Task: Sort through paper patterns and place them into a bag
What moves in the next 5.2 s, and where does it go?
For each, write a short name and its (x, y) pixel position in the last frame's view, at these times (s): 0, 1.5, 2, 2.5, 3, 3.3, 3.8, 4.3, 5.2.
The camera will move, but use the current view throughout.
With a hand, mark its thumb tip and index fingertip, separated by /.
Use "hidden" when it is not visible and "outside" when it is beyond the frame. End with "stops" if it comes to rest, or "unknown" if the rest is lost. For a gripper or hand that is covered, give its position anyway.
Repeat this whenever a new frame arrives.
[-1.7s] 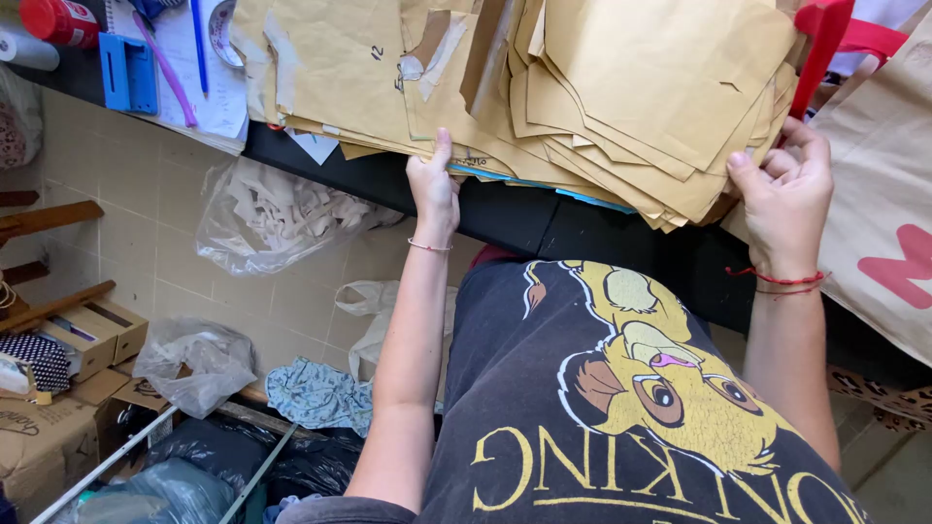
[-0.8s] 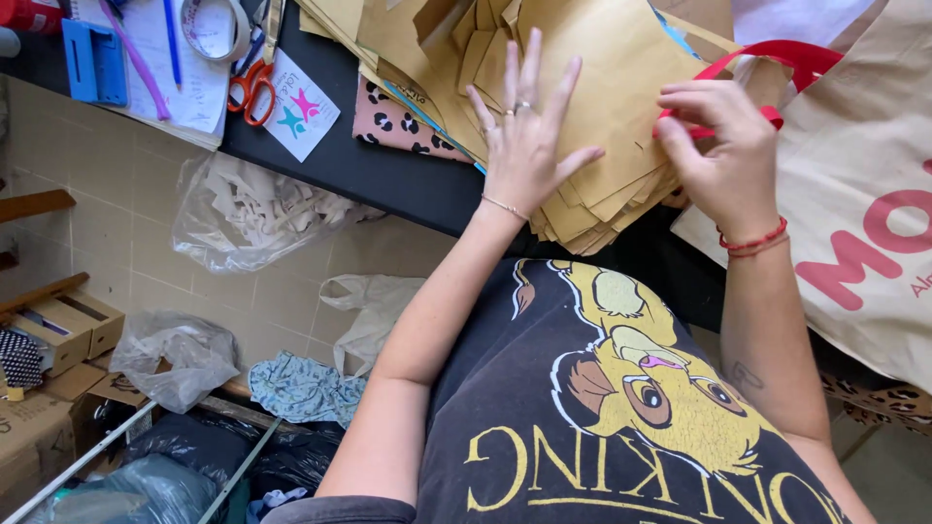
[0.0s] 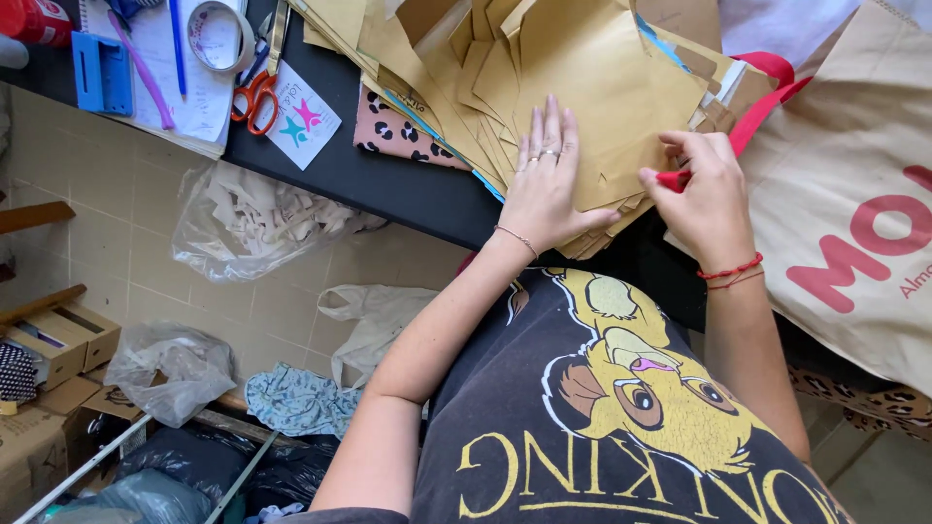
canvas tote bag with red handles: (837, 211) outside stops
paper pattern marked L ESP: (604, 87) hidden (928, 231) hidden hidden hidden hidden hidden hidden
paper pattern marked M DEL: hidden (614, 89) (786, 137) (859, 190) (880, 198) (880, 198) (880, 198) hidden hidden
paper pattern marked M ESP: hidden hidden (688, 88) (688, 88) (688, 88) (650, 110) (793, 121) (921, 193) outside
paper pattern marked L DEL: hidden hidden hidden hidden hidden hidden (550, 70) (550, 70) (660, 104)
left hand: (621, 218)/(569, 112) (628, 206)/(619, 112) (641, 194)/(646, 161) (621, 217)/(618, 114) (614, 224)/(618, 139) (579, 234)/(600, 137) (584, 177)/(578, 154) (638, 202)/(639, 130) (602, 223)/(620, 193)

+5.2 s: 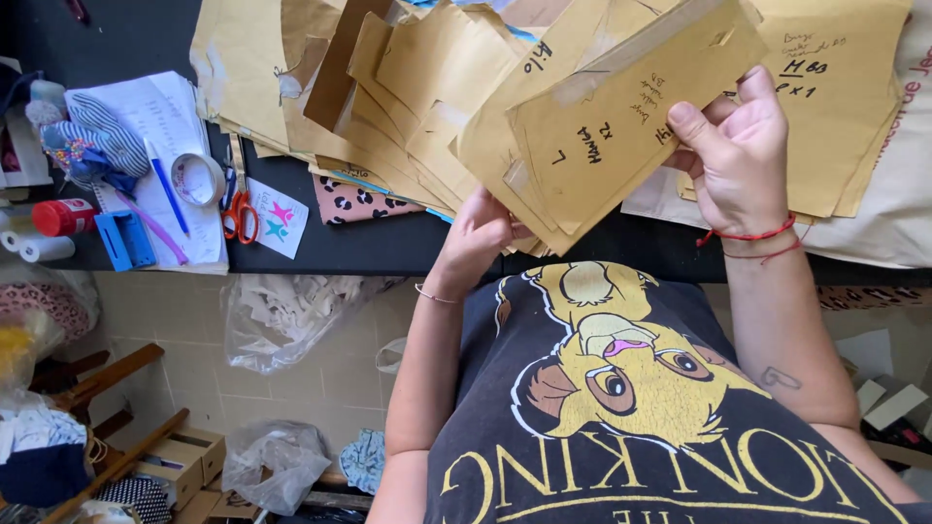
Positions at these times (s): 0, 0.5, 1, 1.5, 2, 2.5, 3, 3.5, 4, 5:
paper pattern marked L DEL: (532, 102) (540, 85) (537, 52) (568, 67) (537, 80) (558, 84) (681, 81) (784, 99) stops
sleeve pattern marked L MANGA: (633, 124) (677, 114) (759, 114) (910, 115) stops
sleeve pattern marked M MANGA: (582, 109) (598, 106) (625, 88) (769, 56) (631, 117) (762, 103) hidden hidden hidden hidden
sleeve pattern marked XL MANGA: hidden hidden hidden hidden hidden hidden (494, 122) (494, 122) (506, 146) (591, 95)
left hand: (506, 226)/(525, 191) (530, 176)/(522, 152) (541, 164)/(523, 138) (542, 169)/(524, 149) (541, 168)/(520, 146) (528, 168)/(509, 152) (594, 201)/(593, 181) (556, 224)/(531, 144) (483, 246)/(502, 156) (533, 166)/(523, 127)
right hand: (674, 106)/(707, 72) (769, 75)/(791, 85) unknown

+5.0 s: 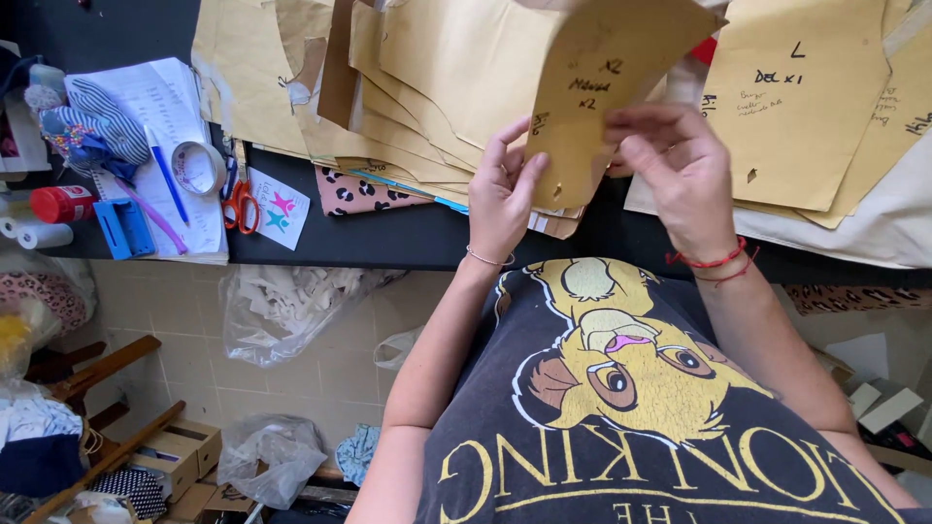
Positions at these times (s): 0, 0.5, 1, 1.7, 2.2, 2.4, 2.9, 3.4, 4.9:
sleeve pattern marked XL MANGA: (604, 87) (747, 87) (782, 91) hidden hidden hidden hidden hidden hidden
paper pattern marked XL BB: (466, 65) (466, 65) (525, 70) (840, 77) (829, 85) (829, 85) (829, 85) hidden hidden
paper pattern marked XL DEL: hidden hidden hidden (525, 79) (523, 91) (551, 109) (650, 93) hidden (820, 112)
bunch of paper patterns marked 2XL: hidden hidden hidden hidden hidden hidden (478, 79) (478, 79) (436, 125)
left hand: (542, 161)/(532, 122) (593, 175)/(560, 113) (551, 172)/(575, 132) (587, 176)/(568, 112) (563, 189)/(561, 129) (532, 176)/(542, 136) (538, 172)/(523, 140) (578, 189)/(541, 117) (421, 223)/(392, 198)
right hand: (615, 146)/(624, 111) (768, 124)/(790, 83) (655, 143)/(667, 112) (784, 165)/(797, 157) (688, 164)/(659, 187) (642, 160)/(629, 140) (740, 127)/(754, 87) unknown

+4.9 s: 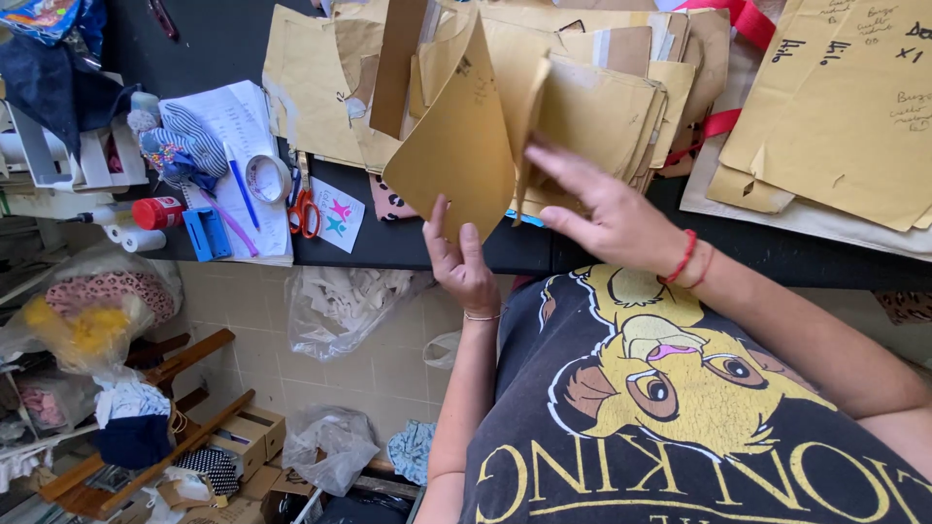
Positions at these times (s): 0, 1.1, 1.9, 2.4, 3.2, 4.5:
bunch of paper patterns marked 2XL: (473, 138) (636, 102) (758, 104) (919, 83) stops
sleeve pattern marked 2 MANGA: hidden hidden (559, 102) (559, 102) (653, 98) hidden
left hand: (464, 228)/(435, 205) (505, 185)/(457, 160) (566, 199)/(554, 171) (582, 204)/(580, 116) (562, 128)/(549, 103) (559, 204)/(559, 125)
right hand: (540, 212)/(528, 147) (691, 208)/(703, 106) (812, 84)/(863, 29) unknown

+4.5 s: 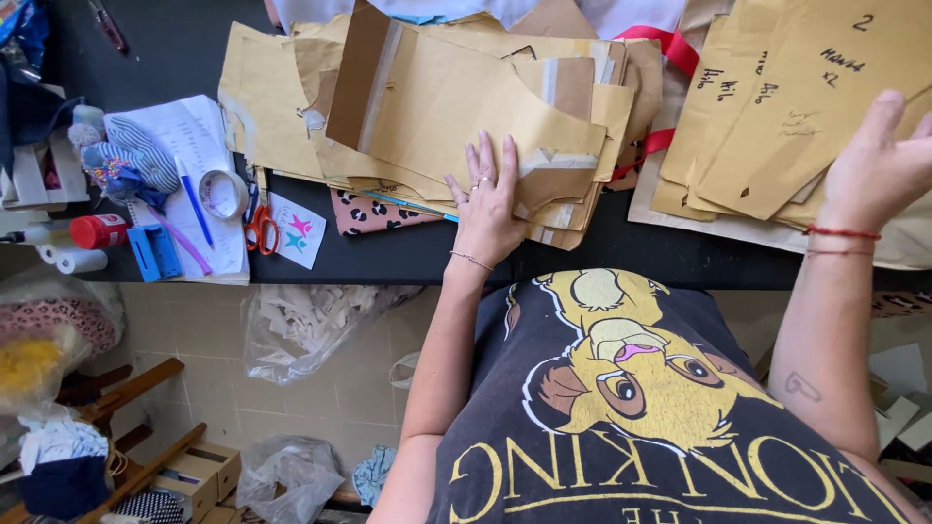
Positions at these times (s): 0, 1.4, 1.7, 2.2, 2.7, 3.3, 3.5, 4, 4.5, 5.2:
large pattern with brown taped ends: (459, 116) (777, 108) (796, 110) (801, 110) hidden hidden hidden hidden hidden hidden
sleeve pattern with brown taped cuff: (561, 87) (561, 87) (561, 87) (453, 132) (794, 75) (803, 109) stops
sleeve pattern marked 6 MANGA: hidden hidden hidden hidden (441, 130) (444, 124) (611, 166) (733, 89) (662, 12) hidden
small tan paper pattern: hidden hidden hidden hidden hidden hidden (473, 119) (473, 119) (473, 119) outside
left hand: (514, 216)/(510, 141) (552, 214)/(524, 140) (550, 212)/(526, 149) (531, 181)/(529, 177) (558, 197)/(548, 159) (515, 158)/(518, 153) (499, 155)/(510, 173) (516, 167)/(520, 150) (534, 195)/(502, 110) (456, 172)/(436, 163)

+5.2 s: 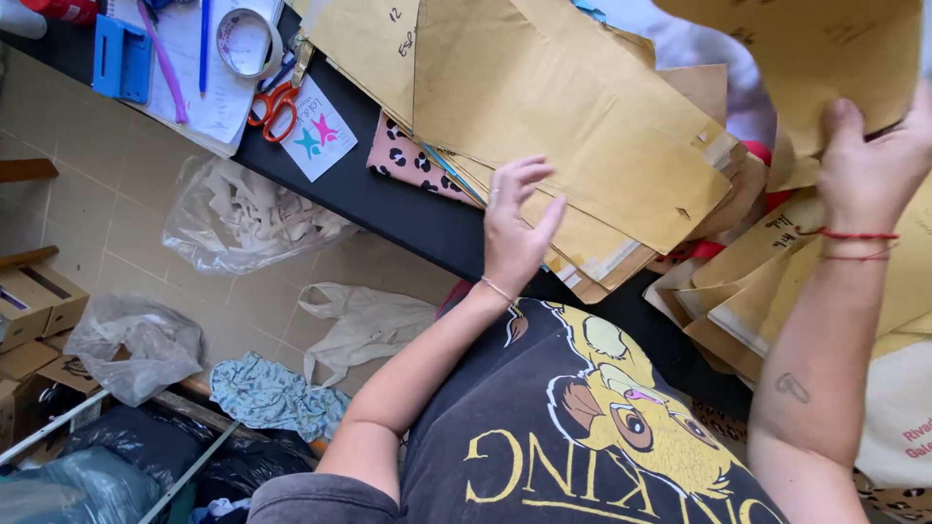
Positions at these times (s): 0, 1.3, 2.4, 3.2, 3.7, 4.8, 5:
stack of paper patterns: (524, 116) (518, 120) (656, 170) (566, 190) (623, 188) (578, 188) (573, 188)
left hand: (559, 197)/(545, 177) (490, 222)/(460, 187) (684, 229)/(652, 136) (500, 194)/(472, 128) (547, 150)/(500, 71) (527, 190)/(459, 117) (521, 189)/(455, 117)
right hand: (830, 109)/(862, 59) (816, 117)/(884, 62) (835, 170)/(732, 98) (649, 217)/(644, 163) (700, 209)/(701, 149) (645, 241)/(675, 157) (658, 236)/(692, 149)

